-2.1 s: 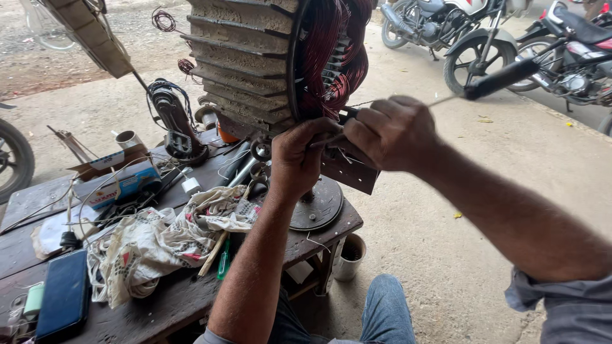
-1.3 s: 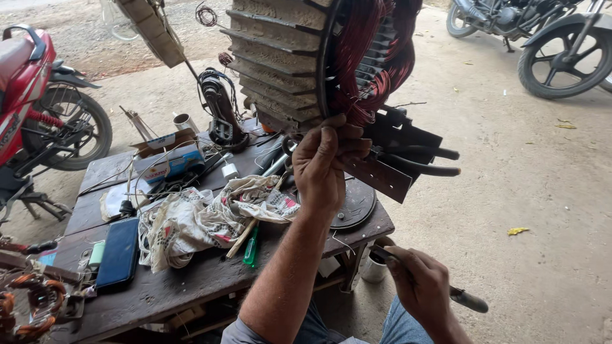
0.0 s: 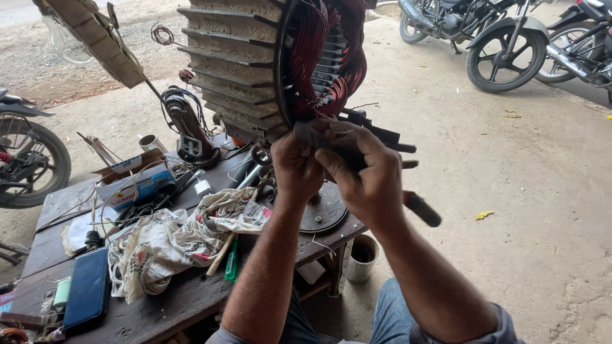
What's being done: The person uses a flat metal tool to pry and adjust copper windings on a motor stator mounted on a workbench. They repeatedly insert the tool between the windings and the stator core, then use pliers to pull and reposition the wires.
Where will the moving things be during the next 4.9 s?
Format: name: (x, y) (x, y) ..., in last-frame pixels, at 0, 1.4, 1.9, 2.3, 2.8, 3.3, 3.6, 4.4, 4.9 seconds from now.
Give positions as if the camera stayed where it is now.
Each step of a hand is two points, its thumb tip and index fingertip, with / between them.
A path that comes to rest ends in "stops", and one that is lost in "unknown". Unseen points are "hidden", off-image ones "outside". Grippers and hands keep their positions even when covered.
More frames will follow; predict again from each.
flat metal blade with black handle: (384, 182) (393, 182) (295, 238) (252, 263) (205, 257) stops
twisted copper wire leads: hidden hidden (336, 139) (333, 150) (344, 150) (343, 149) (346, 142) stops
right hand: (324, 156)/(332, 135) (323, 154)/(326, 126) (267, 276)/(257, 278) (257, 264)/(275, 260) (344, 158)/(354, 146) (351, 156)/(352, 153) (362, 144)/(366, 145) (346, 165)/(355, 152) (364, 145)/(366, 143)

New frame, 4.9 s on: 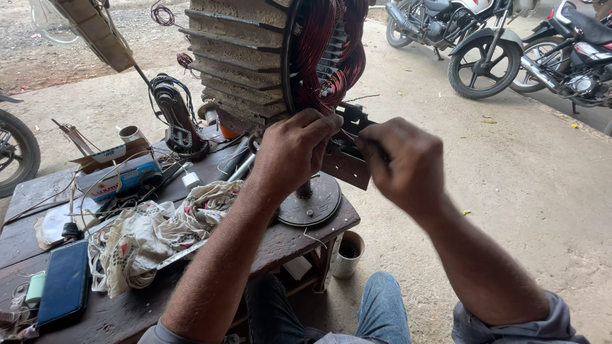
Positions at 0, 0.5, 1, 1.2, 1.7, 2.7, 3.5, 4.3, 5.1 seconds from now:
pliers with dark green handles: (356, 129) (363, 129) (370, 128) hidden hidden hidden hidden hidden hidden
twisted copper wire leads: (348, 136) (346, 136) (340, 137) (340, 131) (338, 144) (336, 134) (342, 135) (342, 135) (334, 133)
right hand: (361, 138)/(363, 136) (351, 145)/(356, 134) (351, 137)/(345, 142) (350, 145)/(349, 132) (346, 137)/(341, 141) (341, 141)/(342, 137) (350, 151)/(358, 135) (348, 142)/(355, 143) (370, 158)/(383, 151)

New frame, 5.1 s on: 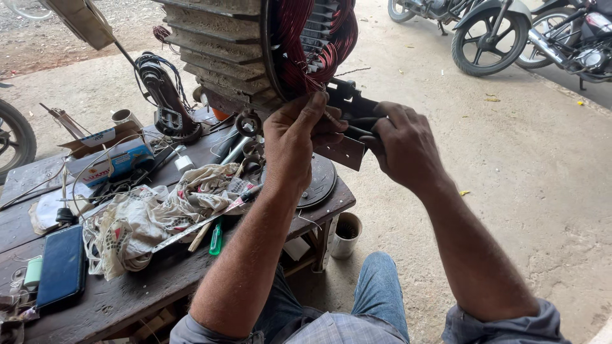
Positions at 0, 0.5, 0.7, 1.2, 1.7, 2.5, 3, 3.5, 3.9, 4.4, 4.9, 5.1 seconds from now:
pliers with dark green handles: hidden (369, 196) (333, 194) (338, 184) (336, 178) (336, 178) (328, 189) (337, 179) (327, 186) (326, 187) (336, 181) (336, 182)
twisted copper wire leads: (325, 112) (308, 126) (311, 127) (309, 136) (306, 136) (309, 133) stops
left hand: (315, 101)/(326, 101) (301, 108)/(316, 106) (302, 108)/(315, 109) (305, 114)/(315, 114) (306, 115)/(314, 114) (307, 115)/(313, 111) (302, 107)/(310, 107) (303, 111)/(309, 105) stops
right hand: (364, 137)/(378, 130) (373, 217)/(360, 211) (350, 219)/(332, 210) (328, 206)/(338, 187) (326, 201)/(341, 188) (333, 203)/(349, 194) (332, 235)/(322, 183) (329, 201)/(352, 180) (319, 225)/(340, 176) (348, 200)/(320, 215) (334, 206)/(355, 178) (328, 202)/(350, 176)

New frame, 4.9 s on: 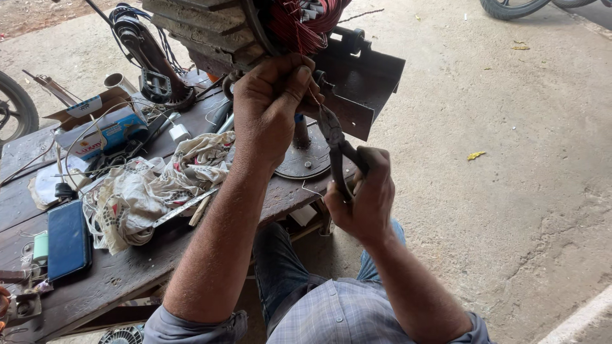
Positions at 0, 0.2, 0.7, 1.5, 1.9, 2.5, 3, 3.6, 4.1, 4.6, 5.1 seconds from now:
pliers with dark green handles: (340, 151) (339, 153) (331, 151) (327, 155) (347, 143) (326, 164) (386, 154) (370, 106) (358, 110) (358, 109) (397, 110)
twisted copper wire leads: (315, 95) (310, 96) (306, 96) (308, 96) (315, 94) (308, 98) (299, 75) (298, 90) (297, 83) (300, 82) (308, 80)
left hand: (303, 72)/(311, 65) (303, 70)/(310, 66) (300, 70)/(307, 65) (302, 68)/(310, 64) (303, 70)/(309, 62) (305, 74)/(312, 67) (309, 99)/(313, 83) (314, 116)/(299, 85) (311, 117)/(294, 82) (314, 119)/(294, 83) (323, 126)/(323, 101)
right hand: (338, 178)/(361, 149) (331, 175)/(356, 146) (322, 194)/(342, 148) (319, 204)/(328, 171) (347, 169)/(368, 154) (349, 173)/(320, 192) (382, 184)/(373, 176) (388, 145)/(390, 110) (378, 140)/(377, 111) (376, 139)/(385, 111) (406, 146)/(411, 122)

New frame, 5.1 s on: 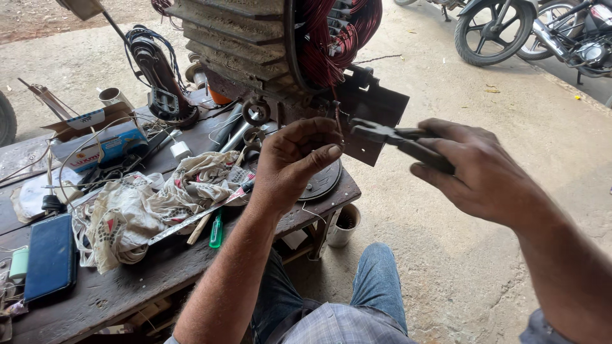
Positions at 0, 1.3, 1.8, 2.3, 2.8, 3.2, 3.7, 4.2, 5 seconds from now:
pliers with dark green handles: (402, 140) (364, 193) (335, 170) (335, 171) (333, 178) (332, 173) (335, 183) (339, 202) (290, 215)
twisted copper wire leads: (337, 110) (337, 110) (329, 112) (331, 113) (329, 116) (326, 116) (326, 117) (329, 120) (324, 109)
left hand: (337, 151)/(335, 128) (226, 130)/(230, 126) (259, 135)/(258, 121) (320, 100)/(321, 92) (315, 90)/(321, 88) (318, 96)/(323, 88) (315, 95)/(320, 87) (323, 107)/(327, 99) (324, 86)/(300, 45)
right hand: (411, 173)/(414, 152) (355, 221)/(351, 206) (326, 196)/(334, 189) (324, 193)/(337, 185) (356, 195)/(336, 208) (321, 217)/(335, 164) (362, 189)/(327, 207) (350, 223)/(335, 229) (293, 231)/(305, 223)

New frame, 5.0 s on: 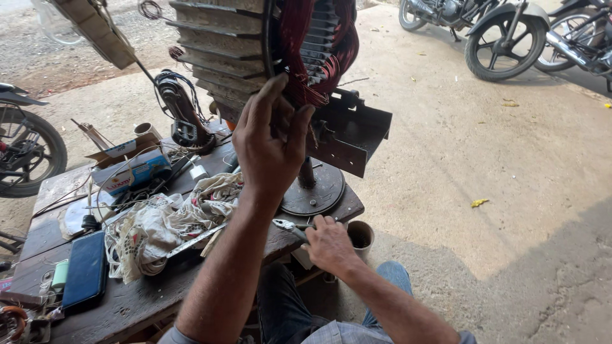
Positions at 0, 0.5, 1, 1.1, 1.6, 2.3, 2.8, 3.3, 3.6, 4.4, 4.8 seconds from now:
loose copper wire strands: (321, 95) (321, 95) (311, 80) (316, 83) (325, 77) (348, 87) (317, 82) (345, 89) (322, 80) (328, 76) (365, 93)
left hand: (308, 108)/(284, 76) (298, 105)/(291, 73) (326, 130)/(317, 124) (332, 129)/(324, 124) (302, 86)/(300, 75) (308, 81)/(308, 73) (306, 85)/(307, 66) (309, 77)/(307, 64) (311, 83)/(311, 62) (317, 88)/(313, 69) (311, 81)/(312, 65)
right hand: (301, 246)/(314, 239) (332, 174)/(330, 167) (325, 82)/(319, 78) (332, 80)/(327, 79) (345, 70)/(331, 73) (400, 112)/(400, 117) (322, 91)/(322, 85) (344, 108)/(358, 85) (323, 86)/(348, 97) (330, 89)/(331, 84) (366, 218)/(368, 213)

